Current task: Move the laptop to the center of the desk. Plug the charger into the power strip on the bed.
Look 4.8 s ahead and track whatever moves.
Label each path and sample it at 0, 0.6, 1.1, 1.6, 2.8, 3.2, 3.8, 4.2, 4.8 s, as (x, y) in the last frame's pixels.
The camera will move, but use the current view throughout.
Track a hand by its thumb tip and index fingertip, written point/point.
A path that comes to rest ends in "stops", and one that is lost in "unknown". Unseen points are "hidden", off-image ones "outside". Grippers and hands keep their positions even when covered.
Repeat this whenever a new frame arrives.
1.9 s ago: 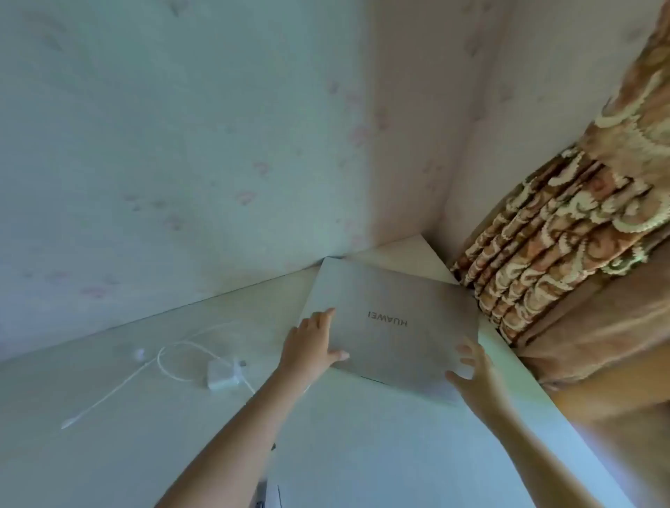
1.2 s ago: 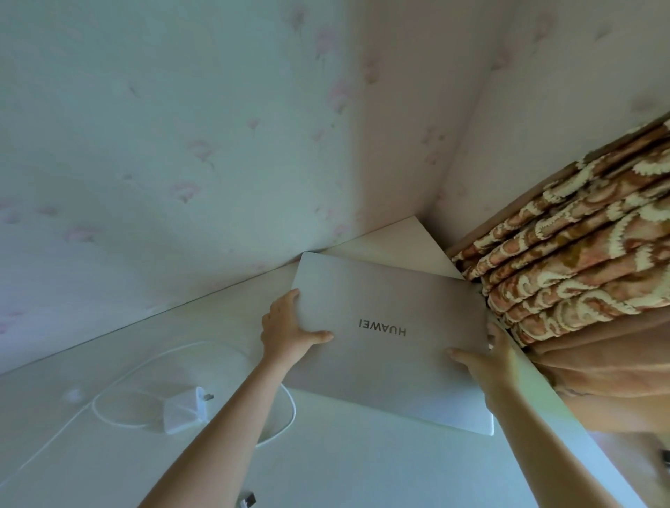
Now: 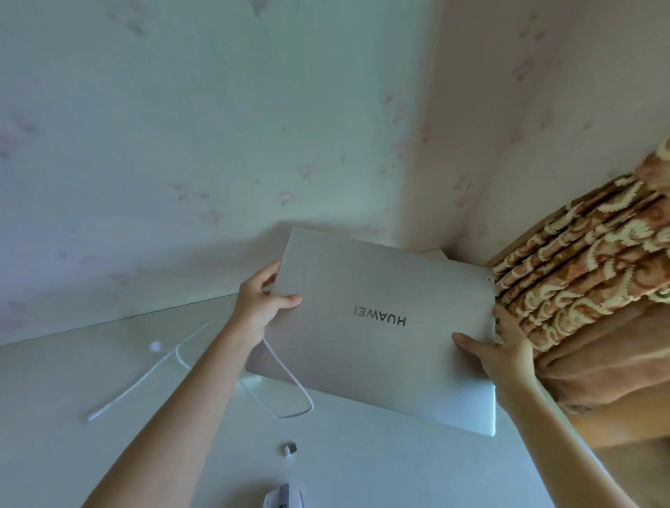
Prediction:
silver Huawei laptop: (380, 327) (398, 314) (265, 427) outside outside outside stops
white charger with cable: (249, 381) (249, 381) (249, 381) (249, 381) (249, 381) (249, 381) (243, 371) (146, 400) (46, 474)
left hand: (300, 308)/(288, 264) (290, 298)/(256, 252) (92, 453)/(57, 390) outside outside outside (131, 418)/(126, 385) (143, 415)/(106, 387) (33, 482)/(34, 454)
right hand: (451, 338)/(477, 306) (486, 314)/(530, 268) (362, 432)/(389, 377) outside outside/(215, 507) (189, 478)/(226, 416) (224, 384)/(230, 348) (126, 388)/(148, 381) (20, 496)/(11, 443)

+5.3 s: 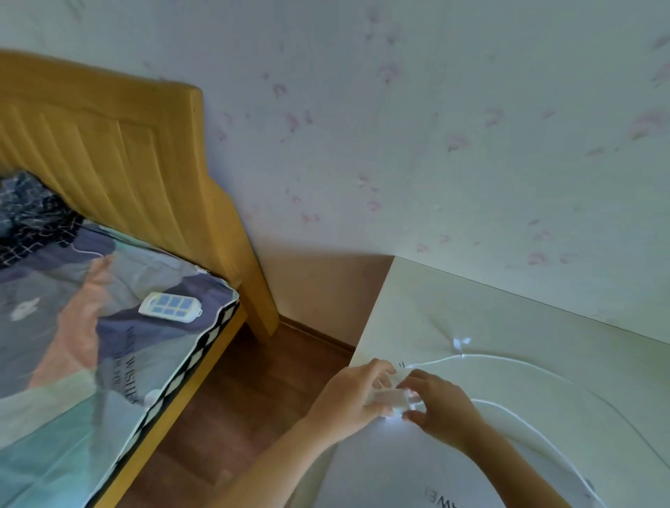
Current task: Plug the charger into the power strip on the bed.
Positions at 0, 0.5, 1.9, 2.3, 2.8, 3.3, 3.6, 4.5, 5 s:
white charger with cable: (392, 399) (363, 360) (175, 310) (180, 311) (182, 313) (181, 315) (180, 311) (165, 301) (163, 298)
left hand: (399, 408)/(395, 370) (255, 369)/(261, 353) (183, 324)/(186, 299) (189, 325)/(187, 298) (186, 323)/(187, 299) (183, 319)/(188, 302) (170, 326)/(172, 290) (193, 310)/(193, 308) (198, 320)/(208, 313)
right hand: (397, 410)/(391, 387) (355, 367)/(369, 358) (170, 306)/(180, 301) (177, 305)/(186, 302) (180, 307)/(190, 302) (180, 306)/(191, 302) (166, 316)/(184, 299) (191, 317)/(174, 278) (200, 317)/(205, 307)

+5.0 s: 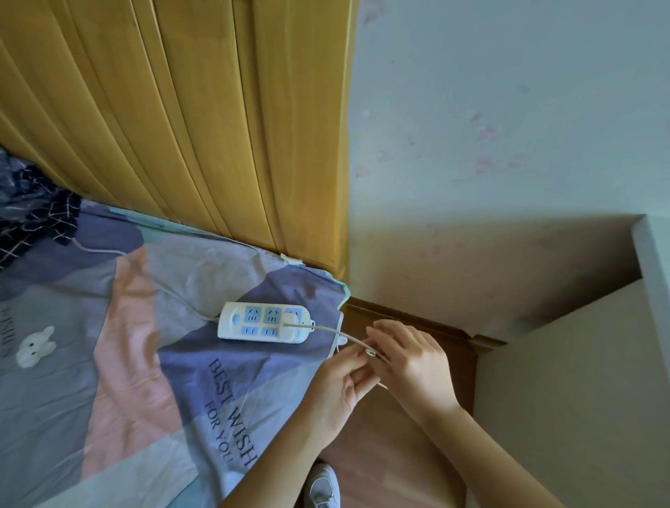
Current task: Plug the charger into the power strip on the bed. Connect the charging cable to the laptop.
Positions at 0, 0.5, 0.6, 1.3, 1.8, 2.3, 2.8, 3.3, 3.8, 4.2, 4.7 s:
white charger with cable: (292, 324) (313, 348) (331, 377) (533, 485) (523, 430) (544, 443) (601, 458) (598, 440) (603, 456) (602, 457) (581, 457)
left hand: (366, 355)/(385, 344) (468, 402)/(477, 352) (543, 425)/(573, 379) outside outside outside outside outside outside outside outside
right hand: (372, 352)/(371, 332) (479, 399)/(472, 390) (575, 436)/(570, 434) outside outside outside outside outside outside outside outside

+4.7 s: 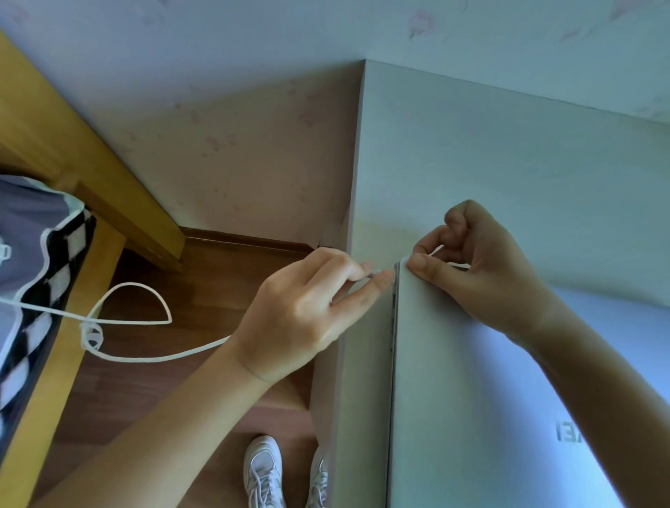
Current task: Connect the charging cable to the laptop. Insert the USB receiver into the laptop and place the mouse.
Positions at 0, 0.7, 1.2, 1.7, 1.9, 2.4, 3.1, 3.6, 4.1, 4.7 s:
silver Huawei laptop: (539, 414) (573, 425) stops
white charger with cable: (110, 323) (105, 323) (101, 327) (353, 294) stops
left hand: (352, 267)/(380, 258) (353, 279)/(369, 273) (355, 274)/(373, 273) (408, 299)/(415, 251) (480, 339)/(467, 271) outside/(639, 341) outside outside outside outside
right hand: (406, 256)/(455, 237) (377, 348)/(397, 270) (372, 353)/(400, 272) (400, 338)/(428, 271) (487, 350)/(489, 297) outside outside outside outside outside

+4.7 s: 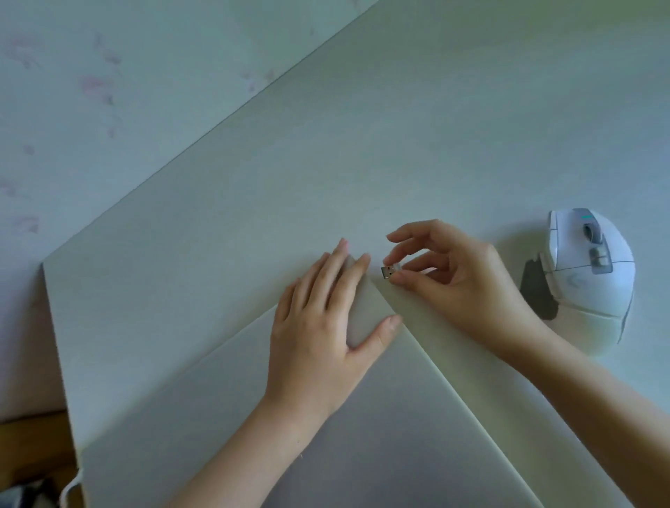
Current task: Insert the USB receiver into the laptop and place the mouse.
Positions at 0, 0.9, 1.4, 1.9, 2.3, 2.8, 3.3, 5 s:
silver Huawei laptop: (293, 435) (297, 426) (294, 426) (299, 424) (279, 441) stops
small USB receiver: (390, 271) (391, 281) (386, 281) (379, 280) (380, 282) (376, 288) (376, 288) hidden
white and grey wireless mouse: (584, 278) (584, 278) (584, 278) (584, 278) (584, 278) (584, 278) (584, 278) (501, 279)
left hand: (391, 312)/(364, 258) (349, 234)/(336, 239) (339, 236)/(323, 243) (337, 236)/(318, 246) (388, 341)/(350, 277) (404, 389)/(355, 294) (405, 381)/(352, 295) (420, 343)/(366, 286)
right hand: (395, 275)/(389, 241) (389, 286)/(403, 261) (386, 290)/(391, 263) (377, 285)/(388, 265) (403, 308)/(383, 269) (384, 362)/(366, 302) (391, 350)/(377, 298) (483, 321)/(475, 255)

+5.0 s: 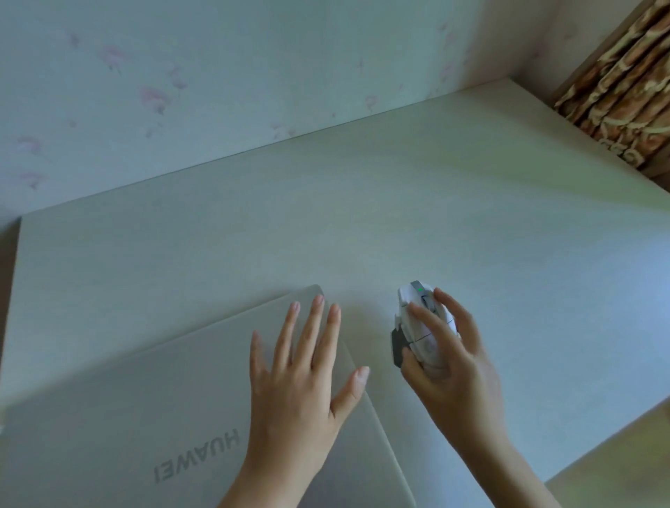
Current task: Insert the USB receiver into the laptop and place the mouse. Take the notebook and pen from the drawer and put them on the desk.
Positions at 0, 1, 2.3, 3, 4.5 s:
white and grey wireless mouse: (424, 329) (413, 345) (413, 345) hidden hidden
left hand: (359, 363)/(329, 313) (324, 421)/(302, 362) unknown
right hand: (406, 355)/(410, 307) (448, 423)/(440, 354) unknown

